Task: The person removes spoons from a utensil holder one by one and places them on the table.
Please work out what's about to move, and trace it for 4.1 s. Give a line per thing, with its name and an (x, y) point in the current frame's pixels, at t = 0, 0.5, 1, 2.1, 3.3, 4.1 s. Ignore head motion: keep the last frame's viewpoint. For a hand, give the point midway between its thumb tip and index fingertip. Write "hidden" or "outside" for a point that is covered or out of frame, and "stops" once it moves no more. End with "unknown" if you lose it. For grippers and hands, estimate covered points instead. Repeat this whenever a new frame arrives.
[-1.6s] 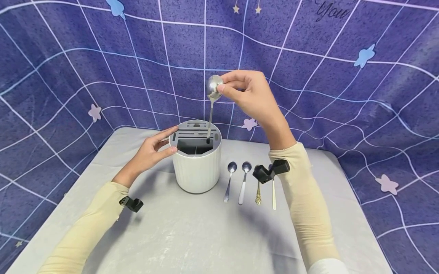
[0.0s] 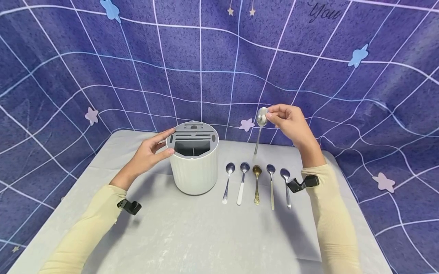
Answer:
long silver spoon: (259, 132) (269, 145) (280, 154) (296, 179) (296, 185) (297, 187)
right hand: (262, 114) (271, 124) (280, 132) (292, 156) (294, 165) (296, 167)

